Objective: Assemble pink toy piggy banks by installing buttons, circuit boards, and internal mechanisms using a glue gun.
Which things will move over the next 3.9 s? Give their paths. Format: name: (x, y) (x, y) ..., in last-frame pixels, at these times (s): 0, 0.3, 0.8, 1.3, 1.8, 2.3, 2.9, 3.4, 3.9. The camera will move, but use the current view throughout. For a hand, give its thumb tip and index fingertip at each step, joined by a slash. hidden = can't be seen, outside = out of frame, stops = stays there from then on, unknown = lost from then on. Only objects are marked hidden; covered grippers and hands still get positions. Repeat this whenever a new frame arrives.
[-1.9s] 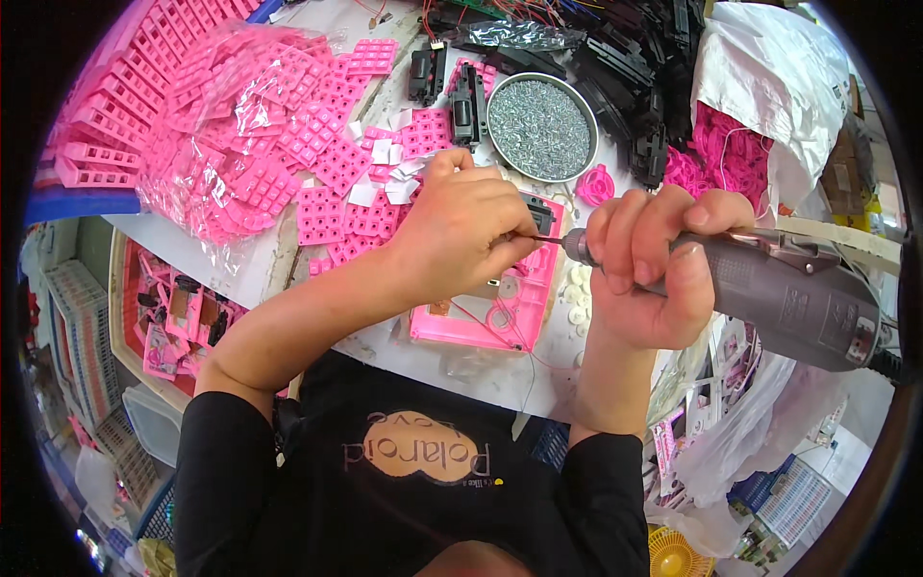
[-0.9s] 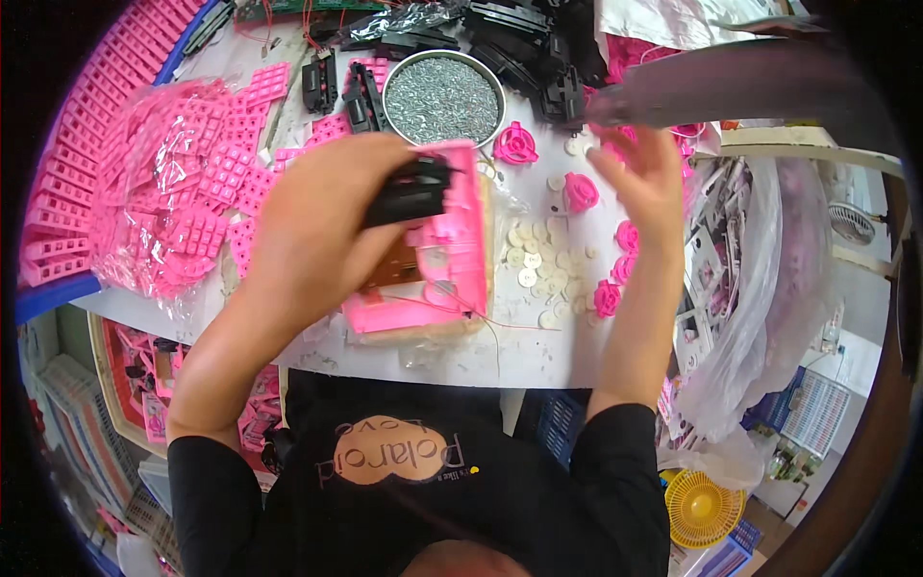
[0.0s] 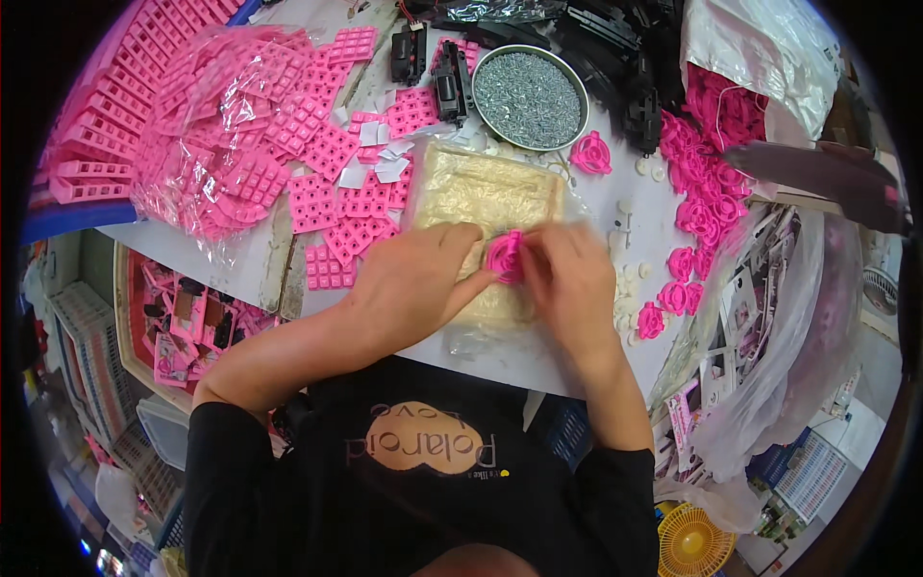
pink piggy bank front panel: hidden hidden hidden outside (465, 274) (432, 210) (494, 257) (501, 211) (473, 221)
Hello Kitty printed faceplate: hidden hidden hidden hidden hidden hidden (482, 234) (431, 221) (440, 237)
left hand: (486, 291)/(479, 261) (462, 335)/(485, 278) unknown
right hand: (527, 256)/(529, 243) (523, 247)/(527, 227) (521, 246)/(522, 233) (532, 252)/(550, 190) (546, 334)/(520, 288) (755, 312)/(768, 307) (561, 300)/(548, 216) (539, 270)/(538, 200) (489, 293)/(507, 204)

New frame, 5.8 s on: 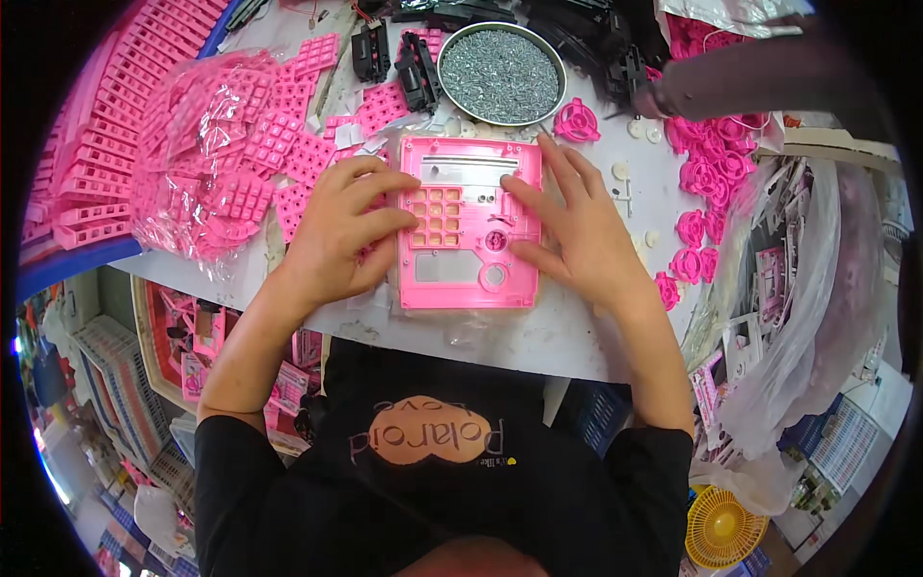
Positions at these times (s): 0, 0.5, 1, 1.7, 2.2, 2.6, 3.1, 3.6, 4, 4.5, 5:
gray electric screwdriver: (757, 79) (757, 79) (757, 79) (757, 79) (757, 79) (748, 64) (713, 328) (687, 279) (643, 298) (812, 217) (803, 119)
small white plastic disc: hidden hidden (494, 309) (496, 268) (497, 242) stops
left hand: (384, 236)/(415, 211) (447, 290)/(465, 256) (484, 310)/(477, 311) (444, 221)/(445, 192) (500, 79)/(498, 78) (506, 77)/(496, 76) (485, 284)/(492, 276) (480, 287)/(494, 249) (477, 278)/(486, 263) (312, 126)/(307, 112) (331, 33)/(317, 28)
right hand: (519, 245)/(511, 180) (620, 177)/(625, 165) (501, 319)/(510, 298) (505, 235)/(515, 231) (629, 165)/(654, 138) (718, 53)/outside (614, 371)/(649, 279) (586, 267)/(609, 218) (501, 268)/(522, 250) (745, 174)/(776, 121) (722, 132)/(782, 110)

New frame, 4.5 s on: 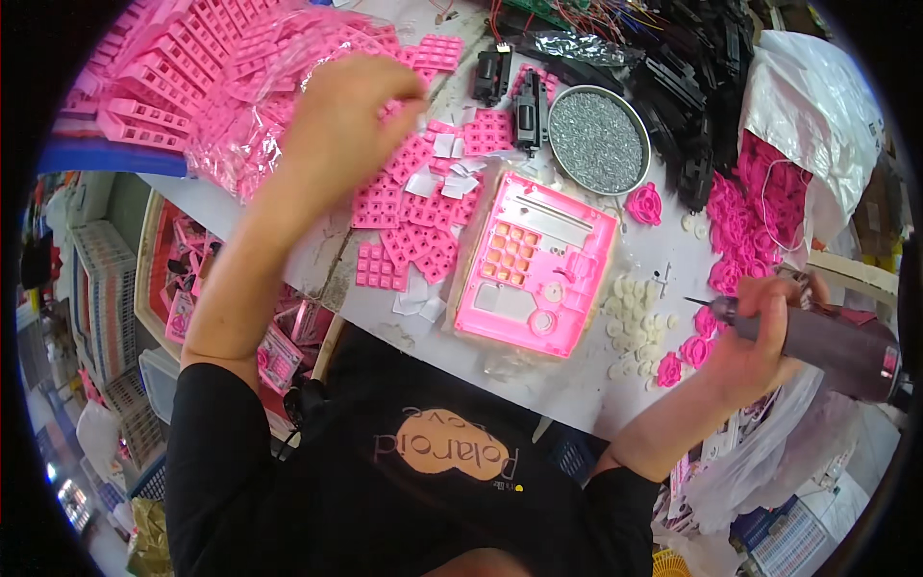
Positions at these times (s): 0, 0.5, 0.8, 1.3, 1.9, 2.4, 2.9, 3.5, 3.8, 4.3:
gray electric screwdriver: (815, 339) (830, 263) (835, 247) stops
pink button keypad: hidden hidden (503, 191) (508, 264) hidden hidden hidden hidden hidden hidden
left hand: (424, 126)/(422, 109) (452, 36)/(438, 25) (471, 164)/(481, 153) (458, 299)/(479, 268) (453, 125)/(445, 103) outside outside outside outside outside
right hand: (775, 295)/(809, 257) (765, 253)/(815, 246) (585, 297)/(635, 225) (514, 246)/(517, 229) (467, 344)/(500, 245) stops

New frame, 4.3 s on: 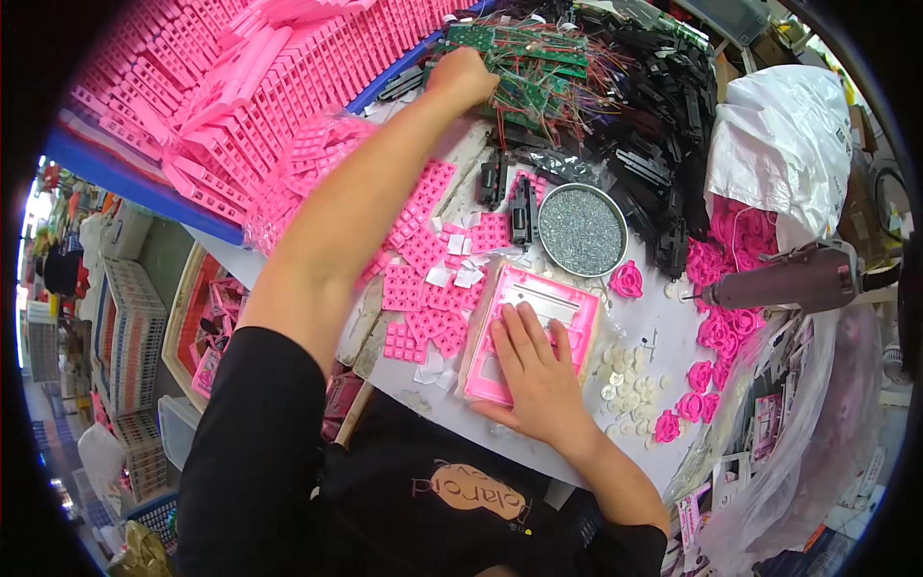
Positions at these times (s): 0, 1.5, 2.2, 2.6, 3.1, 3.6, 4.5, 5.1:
brown and green wired circuit board: (516, 87) (462, 294) (464, 306) (460, 388) (492, 402) (498, 421) (525, 333) (519, 328)
left hand: (491, 78)/(477, 72) (454, 313)/(475, 284) (453, 321)/(486, 307) (449, 402)/(475, 385) (476, 418)/(500, 402) (484, 445)/(499, 424) (460, 363)/(459, 351) (479, 377)/(495, 348)
right hand: (478, 404)/(501, 325) (565, 343)/(560, 297) (598, 341)/(588, 289) (648, 463)/(646, 459) (535, 441)/(535, 419) (526, 429)/(514, 391) (533, 326)/(530, 300) (530, 321)/(532, 284)

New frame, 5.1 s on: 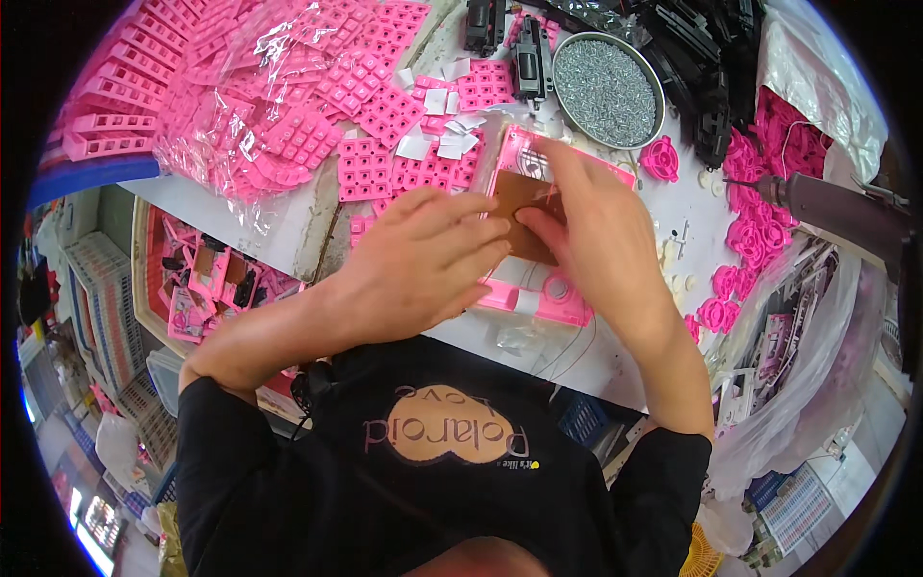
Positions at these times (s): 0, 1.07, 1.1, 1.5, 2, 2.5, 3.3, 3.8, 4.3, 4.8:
gray electric screwdriver: (848, 216) (848, 216) (848, 216) (845, 213) (790, 409) (785, 398) (730, 285) (779, 347) (787, 336) (716, 330)
left hand: (476, 282)/(496, 243) (611, 101)/(609, 92) (615, 102)/(614, 92) (631, 88)/(629, 77) (532, 286)/(542, 277) (531, 286)/(536, 278) (517, 254)/(509, 251) (532, 259)/(534, 247) (568, 245)/(562, 222) (591, 68)/(581, 66)
right hand: (541, 204)/(544, 155) (847, 249)/(869, 231) (850, 229)/(872, 206) (786, 169)/(795, 104) (722, 445)/(771, 360) (722, 436)/(764, 347) (583, 219)/(615, 199) (698, 377)/(715, 284) (720, 323)/(738, 252) (578, 292)/(597, 242)

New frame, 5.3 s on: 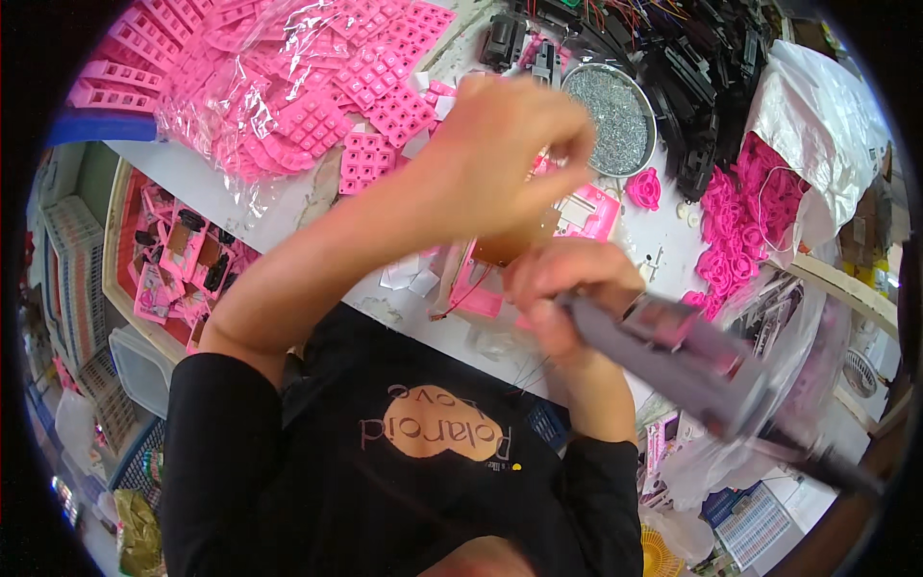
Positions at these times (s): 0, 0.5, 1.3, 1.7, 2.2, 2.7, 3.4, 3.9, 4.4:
gray electric screwdriver: (666, 358) (719, 361) (698, 223) (833, 233) stops
left hand: (574, 174)/(569, 158) (487, 274)/(493, 260) (500, 329)/(509, 309) (494, 271)/(493, 260) (484, 277)/(482, 268) (486, 276)/(494, 261) (499, 284)/(502, 277) (495, 270)/(512, 249) (478, 268)/(492, 248)
right hand: (531, 314)/(559, 276) (630, 372)/(634, 302) (534, 191)/(553, 148) (519, 273)/(522, 249) (514, 269)/(516, 257) (514, 268)/(521, 246) (516, 297)/(533, 279) (501, 298)/(505, 287) (496, 306)/(491, 287)

